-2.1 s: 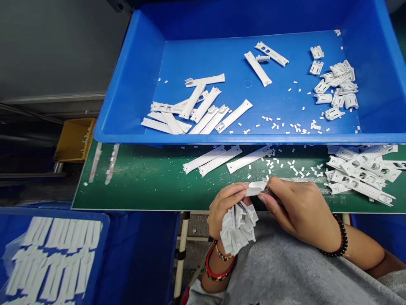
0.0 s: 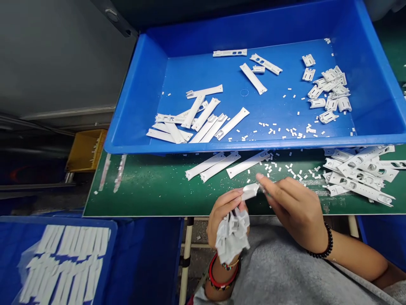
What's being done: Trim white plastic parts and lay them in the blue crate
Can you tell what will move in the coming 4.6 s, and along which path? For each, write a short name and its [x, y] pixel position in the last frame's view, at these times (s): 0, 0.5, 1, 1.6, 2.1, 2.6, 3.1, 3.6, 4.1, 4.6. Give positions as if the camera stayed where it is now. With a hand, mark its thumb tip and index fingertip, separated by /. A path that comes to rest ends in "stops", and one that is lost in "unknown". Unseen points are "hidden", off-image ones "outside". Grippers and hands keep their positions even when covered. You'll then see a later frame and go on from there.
green-handled cutter: [269, 191] [282, 174] [273, 187] [277, 194] [276, 192] [277, 190] [276, 192] [274, 192] [282, 182] [277, 183]
bunch of white plastic parts: [232, 235] [225, 199] [243, 203] [239, 215] [236, 218] [239, 220] [241, 219] [245, 218] [238, 188] [233, 218]
long white plastic part: [250, 191] [199, 167] stops
long white plastic part: hidden hidden hidden [255, 188] [253, 188] [255, 191] [256, 189] [256, 187] [241, 170] [243, 179]
left hand: [239, 203]/[240, 205] [228, 182]/[227, 174] [250, 194]/[245, 193] [247, 198]/[249, 192] [244, 196]/[248, 193] [248, 199]/[249, 194] [248, 198]/[249, 193] [247, 202]/[249, 192] [229, 178]/[233, 178] [254, 200]/[246, 197]
right hand: [271, 187]/[258, 174] [280, 181]/[269, 154] [260, 191]/[257, 188] [281, 204]/[267, 197] [278, 200]/[265, 194] [280, 196]/[267, 189] [282, 195]/[270, 196] [263, 193]/[268, 203] [278, 187]/[273, 181] [271, 192]/[260, 175]

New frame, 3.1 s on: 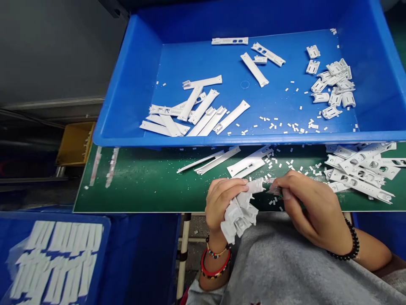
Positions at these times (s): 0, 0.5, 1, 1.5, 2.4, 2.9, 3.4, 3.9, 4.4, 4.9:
green-handled cutter: [278, 189] [275, 189] [284, 179] [279, 180] [277, 192] [281, 194] [288, 188] [275, 192] [285, 178] [281, 173]
bunch of white plastic parts: [240, 216] [245, 215] [238, 184] [232, 215] [238, 225] [234, 231] [239, 231] [249, 227] [238, 204] [253, 223]
long white plastic part: [256, 186] [256, 183] [241, 165] [243, 175] stops
long white plastic part: hidden hidden hidden hidden [258, 189] [257, 195] [258, 194] [259, 188] [237, 158] [253, 165]
left hand: [248, 195]/[249, 190] [247, 198]/[249, 188] [228, 174]/[232, 173] [254, 197]/[246, 193] [249, 193]/[254, 188] [249, 203]/[250, 193] [251, 198]/[253, 193] [253, 196]/[257, 189] [243, 174]/[236, 158] [262, 195]/[254, 192]
right hand: [284, 192]/[271, 193] [264, 190]/[268, 200] [279, 183]/[274, 177] [272, 188]/[261, 171] [289, 206]/[269, 194] [288, 200]/[271, 187] [290, 192]/[275, 186] [268, 198]/[273, 207] [279, 185]/[275, 177] [276, 180]/[270, 165]

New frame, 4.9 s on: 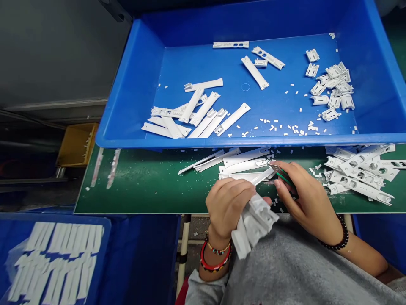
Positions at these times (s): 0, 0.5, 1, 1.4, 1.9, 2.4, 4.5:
green-handled cutter: [281, 175] [270, 169] [271, 199] [273, 202] [284, 189] [294, 184] hidden
bunch of white plastic parts: [254, 225] [207, 254] [243, 221] [250, 219] [249, 223] [248, 241] [234, 212]
long white plastic part: hidden hidden [254, 194] [257, 194] [256, 197] [262, 188] hidden
left hand: [263, 196]/[255, 193] [233, 214]/[226, 208] [242, 193]/[250, 183] [245, 191]/[251, 182] [246, 193]/[250, 186] [250, 200]/[259, 194] [245, 203]/[253, 194]
right hand: [277, 181]/[270, 167] [268, 172]/[264, 161] [281, 210]/[266, 194] [279, 212]/[270, 205] [284, 198]/[276, 192] [281, 192]/[277, 185] unknown

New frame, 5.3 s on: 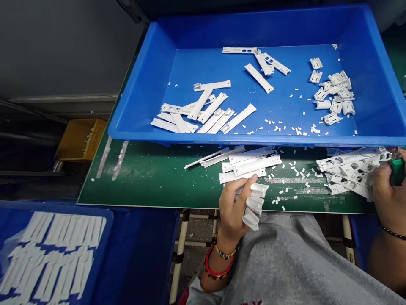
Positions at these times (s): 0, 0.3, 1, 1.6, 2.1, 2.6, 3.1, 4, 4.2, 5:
green-handled cutter: [396, 169] [366, 178] [280, 200] [268, 199] [275, 199] [279, 197] [272, 204] [273, 202] [282, 237] [288, 201]
bunch of white plastic parts: [254, 206] [254, 208] [244, 214] [246, 216] [240, 218] [245, 217] [248, 221] [253, 226] [224, 206] [249, 211]
left hand: [251, 197]/[254, 178] [251, 197]/[254, 179] [249, 197]/[251, 188] [247, 203]/[246, 189] [243, 205]/[246, 191] [249, 204]/[249, 188] [248, 208]/[246, 193] [245, 210]/[251, 196] [226, 194]/[229, 182] [257, 210]/[254, 191]

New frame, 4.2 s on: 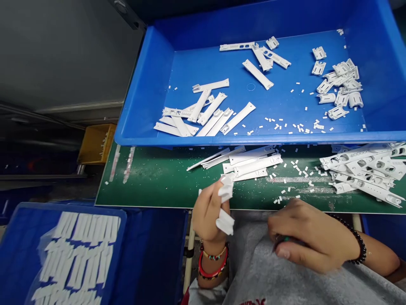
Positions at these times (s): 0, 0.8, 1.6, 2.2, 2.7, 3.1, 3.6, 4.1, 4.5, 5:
green-handled cutter: [281, 240] [288, 203] [273, 200] [275, 188] [282, 190] [292, 186] [276, 199] [274, 200] [279, 233] [268, 193]
bunch of white plastic parts: [225, 208] [248, 213] [250, 209] [251, 213] [253, 204] [252, 206] [252, 208] [254, 209] [240, 200] [242, 206]
long white plastic part: hidden [253, 201] [254, 197] [255, 201] [257, 192] [256, 194] [257, 195] [258, 196] [242, 186] [246, 193]
left hand: [227, 195]/[228, 184] [256, 212]/[254, 192] [253, 206]/[260, 186] [253, 208]/[261, 188] [257, 198]/[259, 183] [254, 203]/[260, 186] [256, 204]/[261, 187] [257, 202]/[261, 186] [245, 193]/[248, 182] [246, 201]/[250, 186]
right hand: [277, 245]/[283, 245] [289, 211]/[277, 198] [280, 207]/[265, 202] [279, 196]/[269, 191] [279, 197]/[270, 192] [286, 189]/[278, 185] [262, 204]/[276, 207] [262, 203]/[279, 209] [262, 226]/[280, 231] [267, 198]/[257, 194]

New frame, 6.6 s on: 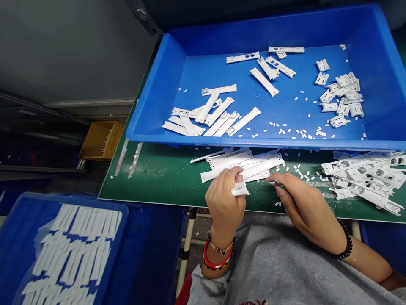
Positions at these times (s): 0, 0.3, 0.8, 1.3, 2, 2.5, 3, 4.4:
green-handled cutter: [279, 185] [269, 197] [269, 197] [271, 197] [269, 204] [283, 223] [281, 171] hidden
bunch of white plastic parts: [240, 189] [250, 195] [251, 196] [250, 199] [253, 199] [248, 200] [249, 176] [237, 170]
left hand: [237, 176]/[243, 169] [250, 186]/[255, 195] [254, 188]/[254, 203] [255, 191]/[253, 206] [257, 191]/[253, 207] [239, 185]/[242, 200] [257, 178]/[229, 151] [221, 166]/[226, 158]
right hand: [280, 191]/[267, 185] [270, 202]/[265, 206] [267, 200]/[263, 196] [270, 197]/[263, 189] [258, 205]/[272, 214] [270, 241]/[282, 247] [272, 174]/[283, 159] [301, 159]/[306, 140]

